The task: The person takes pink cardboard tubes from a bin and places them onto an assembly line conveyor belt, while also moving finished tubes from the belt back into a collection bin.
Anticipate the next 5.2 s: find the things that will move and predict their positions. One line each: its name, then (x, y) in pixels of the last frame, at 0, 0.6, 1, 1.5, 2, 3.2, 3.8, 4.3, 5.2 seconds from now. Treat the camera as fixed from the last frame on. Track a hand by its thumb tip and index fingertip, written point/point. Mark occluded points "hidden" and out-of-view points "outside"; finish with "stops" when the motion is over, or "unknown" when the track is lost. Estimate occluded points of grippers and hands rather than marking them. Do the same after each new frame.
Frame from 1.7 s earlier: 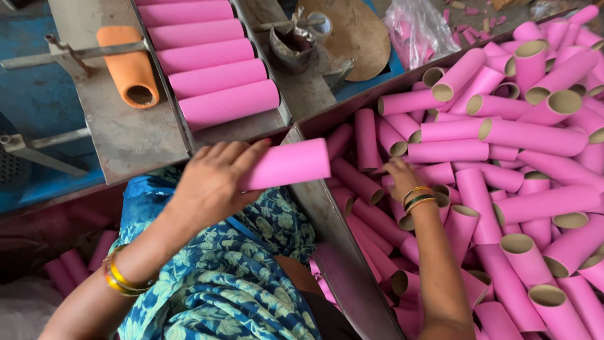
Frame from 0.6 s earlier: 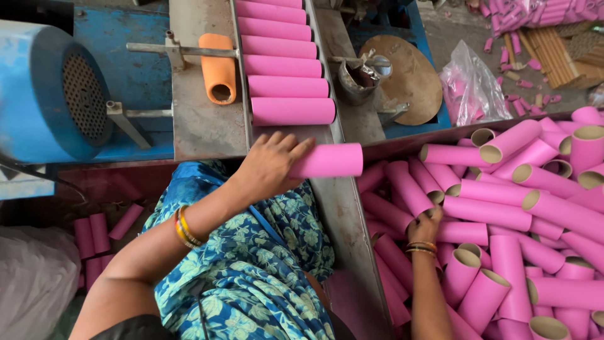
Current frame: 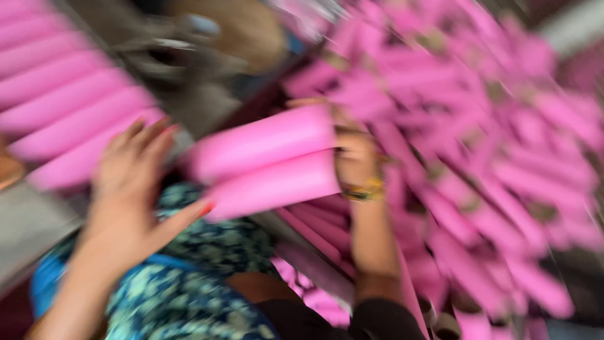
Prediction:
pink cardboard tube: (94, 151) (67, 144) (49, 139) (23, 133) stops
pink cardboard tube: (264, 144) (208, 156) (189, 161) (39, 118) stops
pink cardboard tube: (272, 186) (296, 196) (287, 202) (235, 209) (163, 185) (64, 143) stops
pink cardboard tube: hidden hidden hidden hidden hidden (287, 138) (172, 169) (113, 130) (113, 130)
pink cardboard tube: hidden hidden hidden hidden hidden hidden (297, 133) (300, 99) (122, 160)
right hand: (325, 150)/(308, 135) (307, 166)/(301, 161) (305, 172)/(295, 167) (246, 187)/(238, 184) (252, 163)/(245, 140) (323, 132)/(304, 121) (284, 141)/(295, 132) (285, 128)/(315, 91) (333, 121)/(334, 91)

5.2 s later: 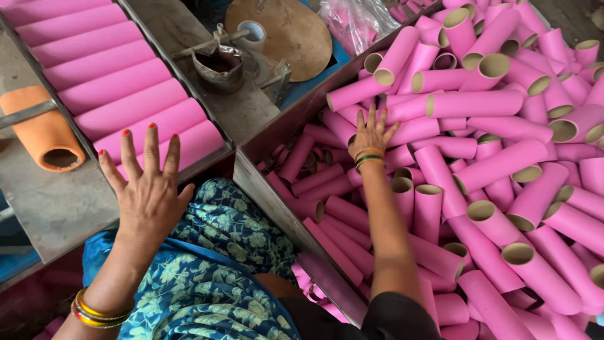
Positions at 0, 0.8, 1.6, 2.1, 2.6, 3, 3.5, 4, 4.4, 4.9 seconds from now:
pink cardboard tube: (170, 154) (130, 94) stops
pink cardboard tube: hidden hidden hidden hidden hidden (534, 149) (461, 129) (374, 135) (366, 116) (228, 119)
pink cardboard tube: hidden hidden hidden hidden hidden (455, 171) (416, 179) (340, 194) (338, 199) (333, 214)
left hand: (192, 189)/(175, 137) (196, 191)/(181, 163) (326, 183)/(329, 144) (296, 205)/(287, 183) unknown
right hand: (358, 139)/(362, 110) (487, 131)/(537, 123) (382, 182)/(388, 151) outside outside (515, 178)/(525, 168) (436, 157)/(454, 134) (385, 151)/(395, 132) (372, 137)/(378, 124) (310, 104)/(315, 61)

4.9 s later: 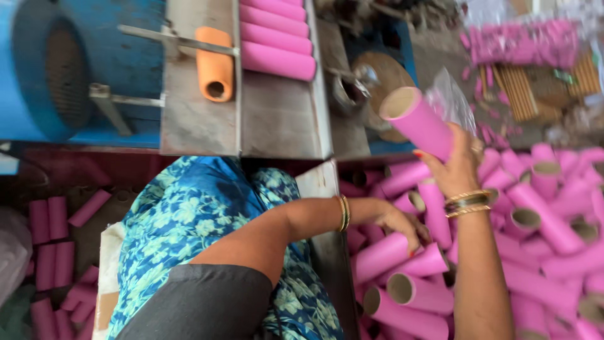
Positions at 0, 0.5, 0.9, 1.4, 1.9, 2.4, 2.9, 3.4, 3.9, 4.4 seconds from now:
pink cardboard tube: (420, 123) (263, 111) (269, 71) (269, 71) (269, 71) (269, 71) (269, 71) (269, 71) hidden hidden
pink cardboard tube: (382, 257) (366, 275) (317, 201) (163, 193) (288, 91) (309, 98) (292, 75) stops
pink cardboard tube: hidden hidden (353, 155) (292, 110) (298, 65) stops
pink cardboard tube: hidden hidden hidden hidden hidden (408, 232) (320, 150) (293, 111) (293, 65) (293, 65)
left hand: (411, 254)/(428, 246) (387, 250)/(408, 221) (323, 176)/(339, 136) (188, 177)/(190, 127) (286, 99)/(270, 71) (290, 112)/(278, 60) (343, 167)/(373, 139) (304, 124)/(331, 102) (320, 158)/(343, 123) (336, 133)/(370, 112)
right hand: (417, 156)/(447, 127) (308, 123)/(315, 73) (353, 162)/(352, 125) (292, 128)/(276, 95) (398, 159)/(410, 128) (390, 235)/(401, 211) (434, 187)/(439, 177) (405, 190)/(422, 185) (415, 203)/(420, 202) (440, 206)/(446, 190)

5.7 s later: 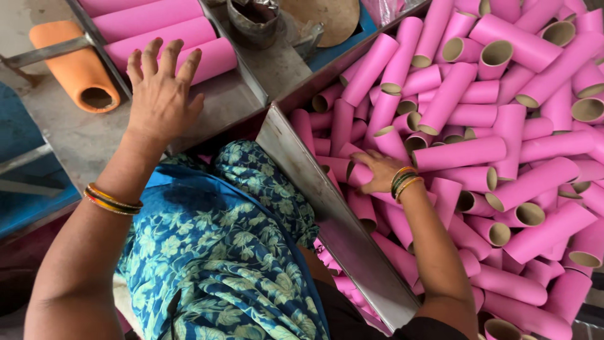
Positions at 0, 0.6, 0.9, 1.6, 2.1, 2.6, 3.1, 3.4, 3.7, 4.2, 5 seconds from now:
pink cardboard tube: (186, 66) (107, 64) (107, 64) (107, 64) (107, 64) (107, 64) hidden hidden hidden hidden hidden
pink cardboard tube: (379, 181) (381, 233) (231, 107) (112, 75) (112, 75) (112, 75) (112, 75) (112, 75) (112, 75) (112, 75) hidden
pink cardboard tube: hidden hidden hidden (289, 151) (184, 112) (128, 99) (128, 99) (128, 99) (128, 99) (128, 99) hidden
pink cardboard tube: hidden hidden hidden hidden (399, 163) (290, 156) (191, 152) (202, 126) (174, 113) (164, 77) (164, 77)
pink cardboard tube: hidden hidden hidden (368, 82) (368, 82) (368, 82) (368, 82) (368, 82) (379, 96) (257, 251) hidden
pink cardboard tube: hidden hidden hidden hidden hidden hidden (407, 69) (401, 80) (408, 76) hidden outside
left hand: (199, 98)/(194, 53) (350, 228)/(362, 146) (239, 120)/(250, 69) (304, 173)/(307, 83) (226, 102)/(245, 64) (300, 166)/(303, 106) (237, 155)/(235, 110) (231, 119)/(224, 90) (257, 136)/(249, 82) (321, 160)/(330, 87) (203, 77)/(185, 37)
right hand: (362, 192)/(355, 157) (427, 170)/(421, 124) (367, 135)/(369, 116) (393, 83)/(389, 56) (386, 145)/(390, 128) (347, 79)/(347, 37) (381, 78)/(407, 36) (390, 74)/(411, 44) (406, 82)/(418, 57) (359, 133)/(394, 81) (232, 142)/(237, 111)

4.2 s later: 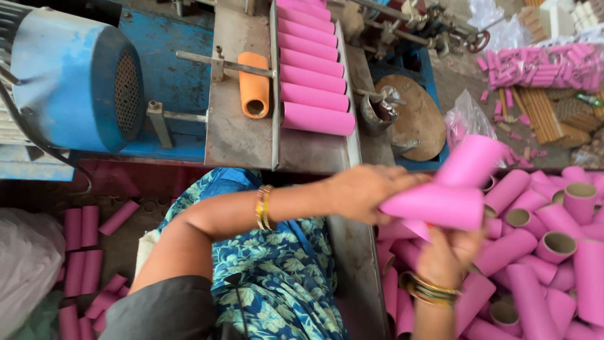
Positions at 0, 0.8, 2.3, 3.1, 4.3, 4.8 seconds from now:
pink cardboard tube: (432, 206) (364, 114) (364, 114) (364, 114) hidden hidden
pink cardboard tube: (461, 175) (362, 137) (362, 137) (362, 137) (362, 137) hidden
pink cardboard tube: hidden hidden (330, 167) (332, 118) stops
pink cardboard tube: hidden hidden hidden (345, 187) (320, 116) (320, 116)
pink cardboard tube: hidden hidden hidden hidden (385, 187) (324, 174)
left hand: (392, 222)/(429, 176) (337, 128)/(340, 102) (318, 177)/(343, 151) (342, 188)/(372, 172) (356, 204)/(388, 162) (320, 186)/(348, 157)
right hand: (427, 219)/(471, 197) (319, 178)/(332, 161) (377, 252)/(378, 231) (406, 204)/(418, 193) (378, 213)/(384, 199) (361, 232)/(367, 198)

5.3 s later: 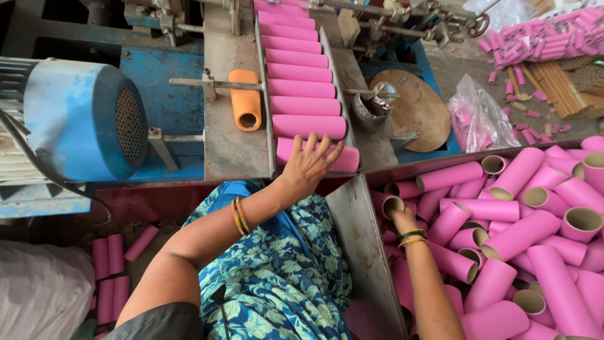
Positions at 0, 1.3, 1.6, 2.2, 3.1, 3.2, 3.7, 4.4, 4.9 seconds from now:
pink cardboard tube: (318, 155) (314, 117) (314, 117) (314, 117) (314, 117) (314, 117) hidden hidden hidden
pink cardboard tube: (388, 204) (312, 163) (324, 131) stops
pink cardboard tube: hidden (334, 188) (315, 176) (308, 134) stops
pink cardboard tube: hidden hidden hidden (554, 253) (404, 201) (383, 189) (373, 205) (319, 167) (306, 150)
pink cardboard tube: hidden hidden hidden hidden hidden hidden (523, 272) (411, 213) (404, 215)
pink cardboard tube: hidden hidden hidden hidden hidden hidden hidden (442, 213) (484, 211)
left hand: (323, 168)/(344, 142) (321, 200)/(329, 190) (311, 183)/(317, 179) (315, 186)/(318, 174) (361, 212)/(372, 187) (366, 210)/(370, 186) (344, 229)/(360, 192) (329, 176)/(340, 148) (375, 244)/(390, 189)
right hand: (391, 208)/(389, 201) (356, 176)/(351, 171) (367, 175)/(364, 140) (519, 273)/(526, 255) (405, 254)/(434, 221) (399, 263)/(418, 228) (506, 295)/(530, 292) (418, 240)/(426, 220) (467, 250)/(485, 211)

